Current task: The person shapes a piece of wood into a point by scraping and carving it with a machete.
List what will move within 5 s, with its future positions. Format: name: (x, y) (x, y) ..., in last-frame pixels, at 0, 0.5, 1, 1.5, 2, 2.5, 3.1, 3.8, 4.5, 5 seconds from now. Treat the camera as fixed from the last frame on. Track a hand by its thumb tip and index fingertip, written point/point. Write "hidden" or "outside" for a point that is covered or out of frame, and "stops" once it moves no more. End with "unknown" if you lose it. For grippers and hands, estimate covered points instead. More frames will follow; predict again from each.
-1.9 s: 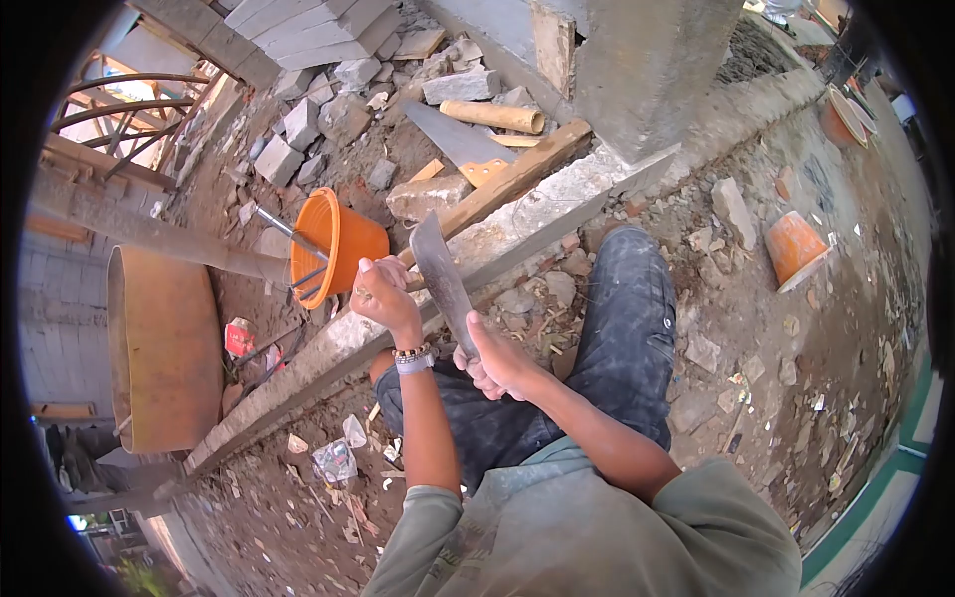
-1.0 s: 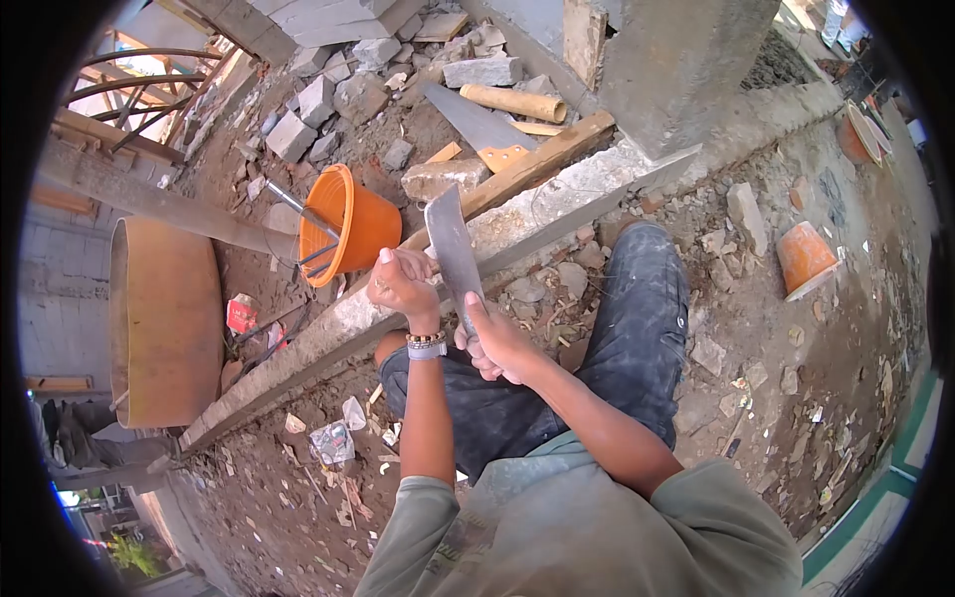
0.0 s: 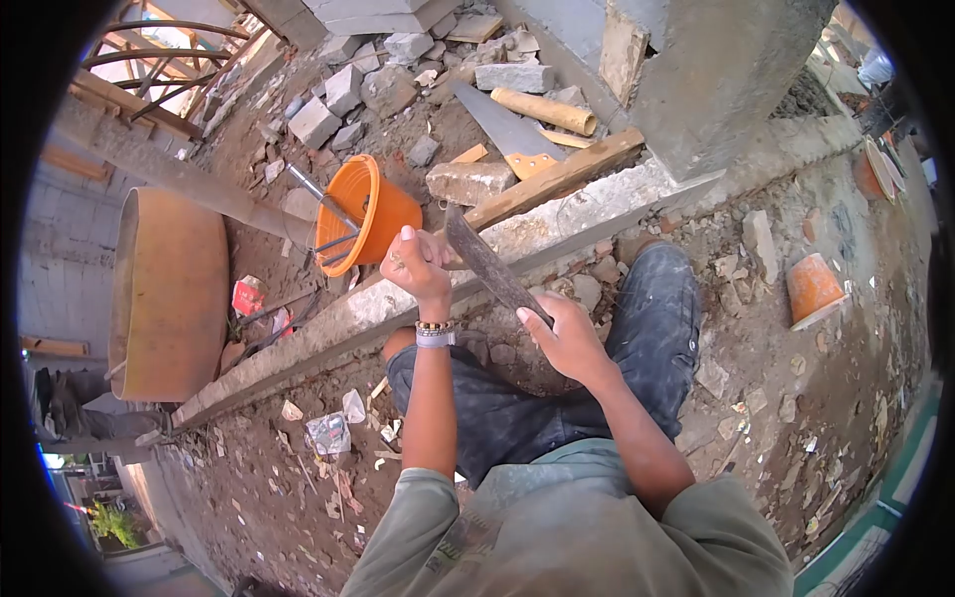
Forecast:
steel machete: (494, 273) (502, 264) (497, 272) (491, 274) (472, 266) (495, 269) (491, 276) (490, 286) (489, 258) (478, 244)
left hand: (403, 228)/(425, 258) (408, 227)/(436, 255) (410, 226)/(438, 255) (402, 231)/(430, 259) (390, 245)/(418, 273) (402, 233)/(429, 263) (405, 232)/(432, 261) (402, 232)/(430, 263) (418, 226)/(442, 257) (412, 238)/(437, 270)
right hand: (522, 310)/(526, 309) (515, 301)/(508, 303) (508, 313)/(502, 317) (506, 307)/(495, 317) (482, 299)/(476, 313) (502, 309)/(499, 319) (503, 321)/(502, 330) (495, 333)/(495, 340) (491, 296)/(492, 309) (484, 288)/(486, 301)

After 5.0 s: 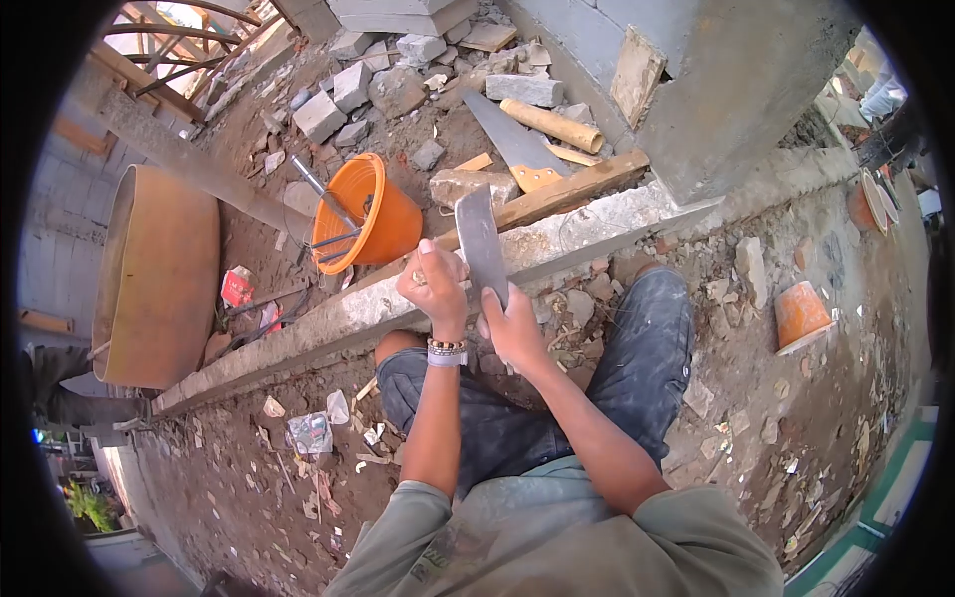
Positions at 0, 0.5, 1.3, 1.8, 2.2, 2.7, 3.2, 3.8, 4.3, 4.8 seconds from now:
steel machete: (483, 254) (484, 295) (485, 262) (526, 292) (506, 292) (507, 291) (493, 250) (489, 243) (488, 289) (488, 263)
short wooden stick: (439, 275) (430, 270) (441, 283) (454, 254) (457, 255) (463, 247) (458, 267) (453, 267) (451, 270) (464, 277)
left hand: (422, 243)/(444, 276) (407, 234)/(430, 267) (430, 250)/(450, 284) (431, 207)/(445, 246) (436, 207)/(450, 243) (447, 198)/(459, 236) (439, 227)/(455, 267) (443, 224)/(460, 262) (422, 224)/(441, 259) (437, 231)/(457, 264)
right hand: (487, 298)/(488, 311) (483, 338)/(480, 350) (487, 297)/(485, 310) (523, 335)/(519, 347) (509, 335)/(506, 348) (511, 340)/(513, 349) (488, 289)/(492, 292) (488, 290)/(491, 295) (478, 333)/(480, 339) (502, 285)/(492, 299)

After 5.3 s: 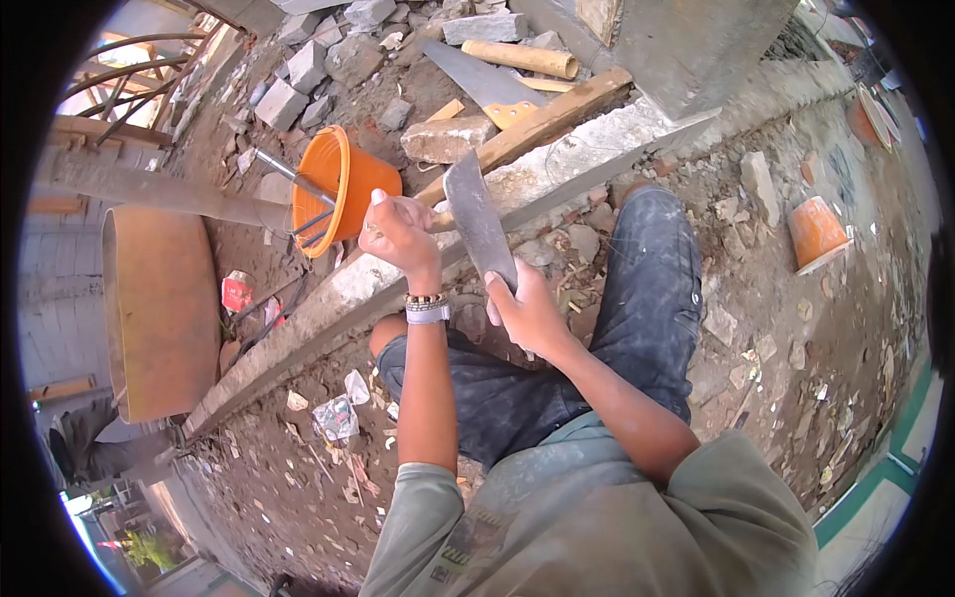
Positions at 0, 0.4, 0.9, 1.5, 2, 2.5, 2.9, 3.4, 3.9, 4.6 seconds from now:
steel machete: (482, 228) (479, 234) (480, 242) (478, 241) (464, 176) (456, 184) (472, 244) (484, 237) stops
left hand: (373, 194)/(407, 225) (383, 182)/(412, 216) (378, 175)/(404, 210) (375, 176)/(399, 212) (410, 181)/(433, 220) (390, 187)/(417, 218) (364, 177)/(392, 208) (376, 178)/(400, 213) (376, 178)/(403, 207) (406, 173)/(432, 209)
right hand: (490, 278)/(492, 289) (493, 289)/(500, 294) (494, 298)/(500, 301) (492, 301)/(501, 304) (465, 221)/(470, 221) (459, 232)/(466, 227) (482, 289)/(482, 304) (493, 293)/(499, 296) stops

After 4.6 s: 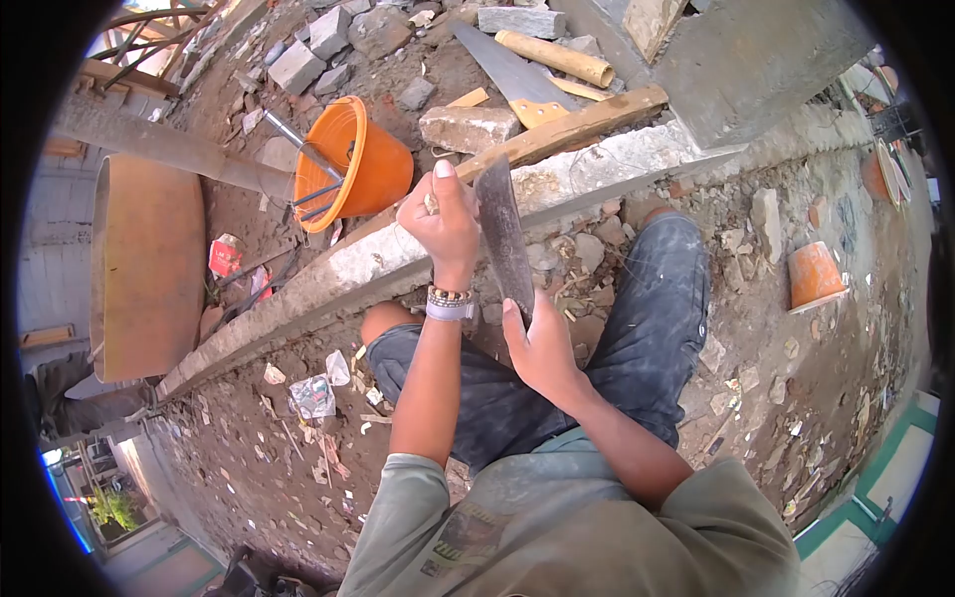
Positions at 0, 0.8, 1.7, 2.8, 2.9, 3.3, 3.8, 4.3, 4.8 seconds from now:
steel machete: (506, 245) (490, 205) (496, 223) (514, 242) (532, 234) (516, 237) (507, 240) (494, 188) (486, 189)
left hand: (437, 162)/(458, 205) (412, 176)/(440, 216) (420, 163)/(439, 205) (430, 149)/(444, 193) (414, 153)/(434, 193) (428, 155)/(444, 197) (418, 171)/(439, 212) (435, 175)/(449, 218) (422, 175)/(438, 215)
right hand: (507, 305)/(515, 301) (487, 260)/(492, 252) (490, 276)/(494, 278) (514, 279)/(516, 284) (523, 278)/(524, 283) (518, 290)/(516, 297) (515, 296)/(518, 301) (491, 231)/(493, 239) (483, 244)/(487, 248)

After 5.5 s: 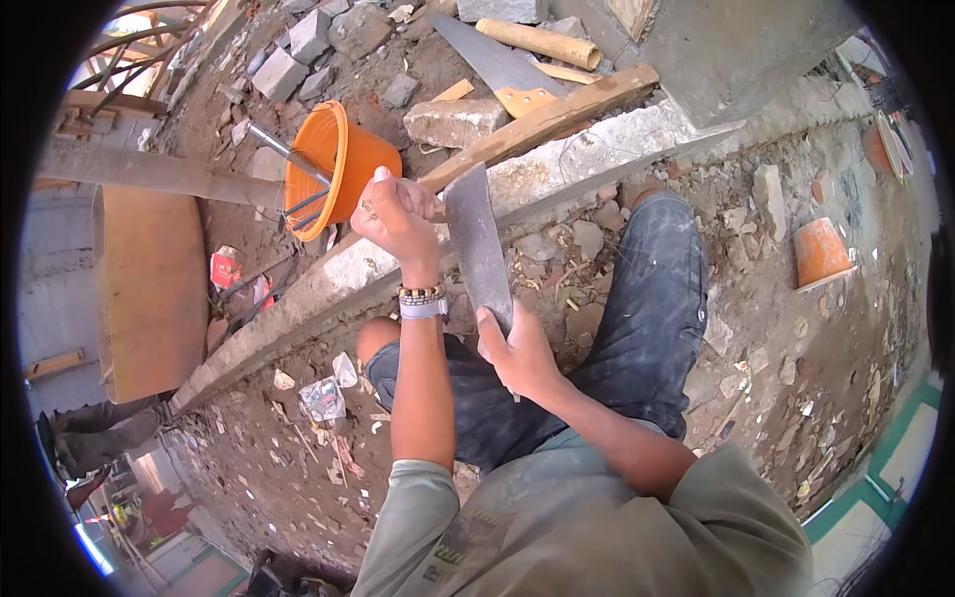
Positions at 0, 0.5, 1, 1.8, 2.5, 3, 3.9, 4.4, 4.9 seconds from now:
steel machete: (480, 254) (474, 224) (492, 235) (508, 225) (489, 227) (470, 197) (459, 184) (475, 181) (489, 168)
short wooden stick: (422, 213) (422, 212) (420, 222) (414, 195) (433, 193) (432, 198) (434, 209) (441, 215) (446, 210)
left hand: (377, 171)/(401, 209) (380, 171)/(402, 209) (408, 190)/(429, 212) (410, 154)/(435, 189) (394, 145)/(418, 172) (390, 156)/(419, 181) (390, 161)/(418, 190) (394, 168)/(422, 198) (402, 157)/(429, 188)
right hand: (475, 312)/(479, 316) (471, 277)/(478, 290) (500, 275)/(503, 271) (520, 281)/(521, 285) (501, 281)/(502, 283) (484, 249)/(492, 236) (476, 254)/(485, 244) (492, 249)/(500, 240) (500, 247)/(508, 243)

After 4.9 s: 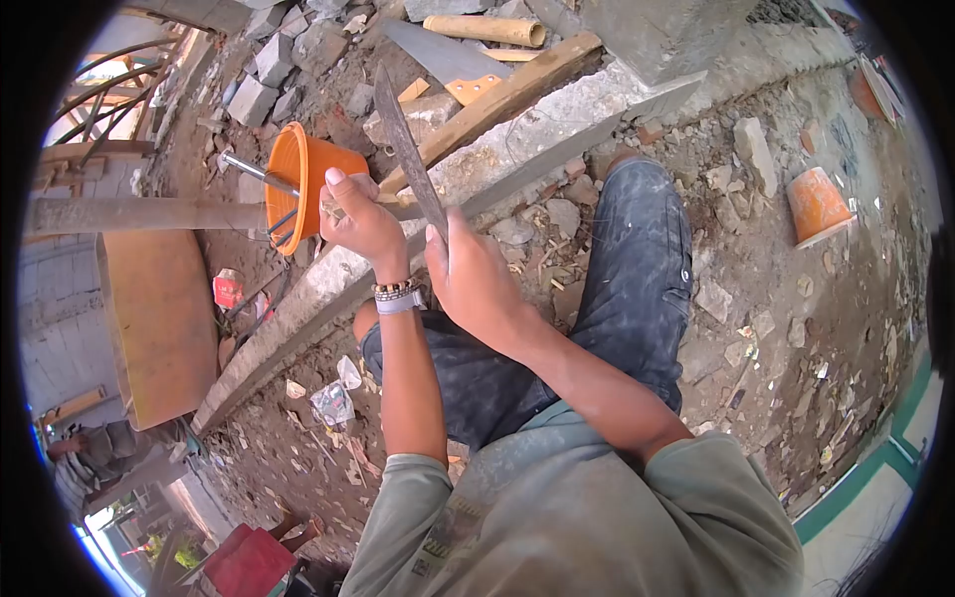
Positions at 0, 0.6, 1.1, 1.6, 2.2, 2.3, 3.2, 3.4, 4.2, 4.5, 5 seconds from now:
steel machete: (413, 164) (405, 185) (420, 166) (410, 196) (428, 164) (400, 197) (429, 212) (429, 207) (409, 198) (402, 198) (446, 188)
short wooden stick: (380, 210) (384, 213) (381, 211) (378, 209) (377, 209) (377, 210) (368, 209) (368, 207) (359, 214) (350, 211) (303, 204)
left hand: (330, 171)/(363, 193) (331, 168)/(365, 191) (329, 172)/(363, 194) (330, 180)/(364, 201) (326, 186)/(360, 206) (327, 185)/(359, 208) (313, 187)/(352, 206) (313, 184)/(355, 199) (311, 193)/(349, 208) (302, 188)/(336, 206) (280, 189)/(329, 186)
right hand: (433, 238)/(445, 232) (431, 242)/(442, 233) (435, 233)/(445, 230) (428, 250)/(437, 243) (434, 235)/(442, 229) (429, 261)/(443, 258) (444, 265)/(454, 275) (444, 263)/(456, 274) (417, 249)/(432, 260) (408, 246)/(416, 257) (445, 236)/(445, 247)

